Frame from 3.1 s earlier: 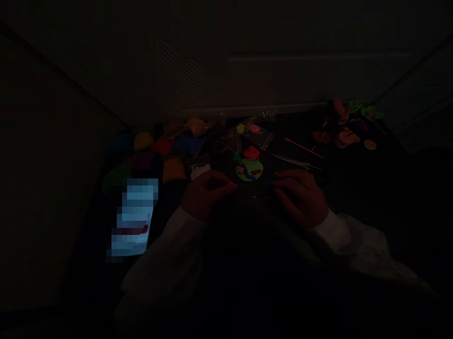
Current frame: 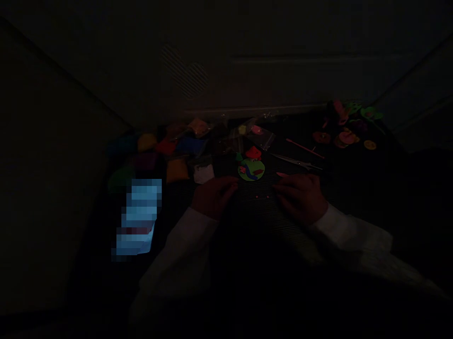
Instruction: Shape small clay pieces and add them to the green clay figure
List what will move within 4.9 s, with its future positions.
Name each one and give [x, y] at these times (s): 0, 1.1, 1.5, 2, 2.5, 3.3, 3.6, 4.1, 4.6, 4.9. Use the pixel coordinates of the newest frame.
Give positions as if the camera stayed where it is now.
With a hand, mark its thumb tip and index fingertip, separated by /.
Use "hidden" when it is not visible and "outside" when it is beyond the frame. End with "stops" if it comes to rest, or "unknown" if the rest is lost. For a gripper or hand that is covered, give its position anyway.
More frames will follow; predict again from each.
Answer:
right hand: [280, 196]/[274, 188] [283, 197]/[277, 187] [263, 214]/[256, 194] [263, 220]/[253, 203] [260, 222]/[252, 202] [258, 216]/[253, 201] stops

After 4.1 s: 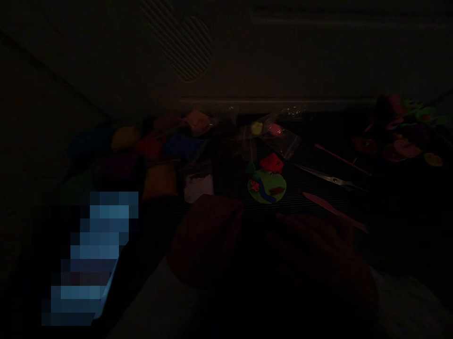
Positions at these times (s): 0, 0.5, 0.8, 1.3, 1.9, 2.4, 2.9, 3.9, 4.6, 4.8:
left hand: [241, 214]/[243, 206] [240, 215]/[242, 208] [241, 215]/[243, 207] [242, 214]/[244, 207] [238, 208]/[239, 196] [235, 205]/[235, 193] [235, 205]/[236, 197] [146, 232]/[121, 218] [196, 202]/[194, 184] [207, 191]/[209, 180]
right hand: [281, 260]/[271, 237] [282, 259]/[273, 235] [280, 263]/[271, 237] [284, 262]/[274, 237] [279, 267]/[267, 241] [277, 266]/[269, 235] [274, 268]/[267, 242] [289, 262]/[276, 242] [293, 264]/[280, 246] [287, 267]/[271, 248]

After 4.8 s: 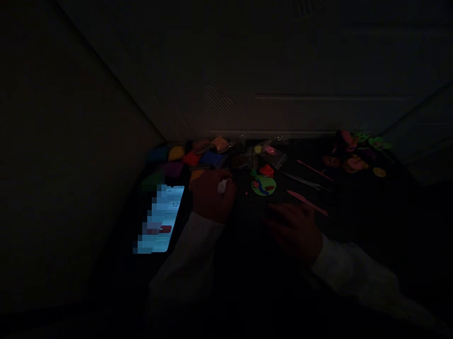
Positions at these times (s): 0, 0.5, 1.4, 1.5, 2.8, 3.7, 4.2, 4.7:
left hand: [229, 181]/[229, 176] [237, 190]/[238, 186] stops

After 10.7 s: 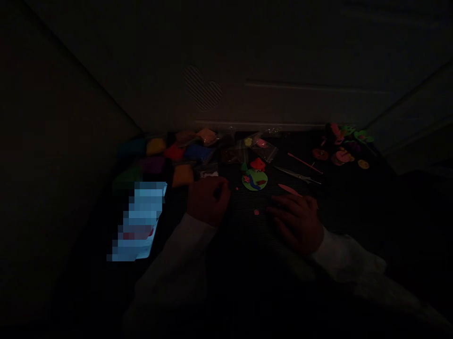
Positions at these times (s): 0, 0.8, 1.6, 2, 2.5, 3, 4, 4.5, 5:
left hand: [226, 187]/[227, 183] [227, 187]/[228, 183] [226, 187]/[227, 183] [226, 187]/[227, 183] [226, 187]/[227, 183] [227, 187]/[228, 184] [228, 187]/[229, 184] [246, 201]/[248, 197] [257, 220]/[263, 214]
right hand: [276, 220]/[268, 210] [275, 215]/[271, 211] [275, 227]/[268, 212] [275, 227]/[268, 212] [276, 228]/[269, 209] [269, 229]/[262, 210] [269, 229]/[260, 211] [272, 225]/[263, 209] [273, 225]/[264, 209]

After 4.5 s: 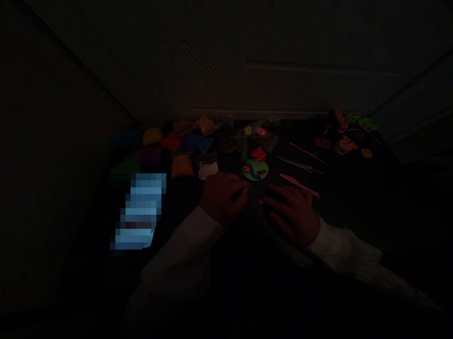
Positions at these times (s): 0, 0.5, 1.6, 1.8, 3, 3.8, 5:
left hand: [246, 191]/[249, 187] [258, 209]/[263, 204] [257, 202]/[261, 196] [255, 200]/[259, 194] stops
right hand: [273, 214]/[263, 199] [273, 214]/[265, 199] [287, 209]/[280, 195] [284, 210]/[278, 195] [282, 212]/[277, 195] [287, 209]/[282, 192] [286, 211]/[281, 198]

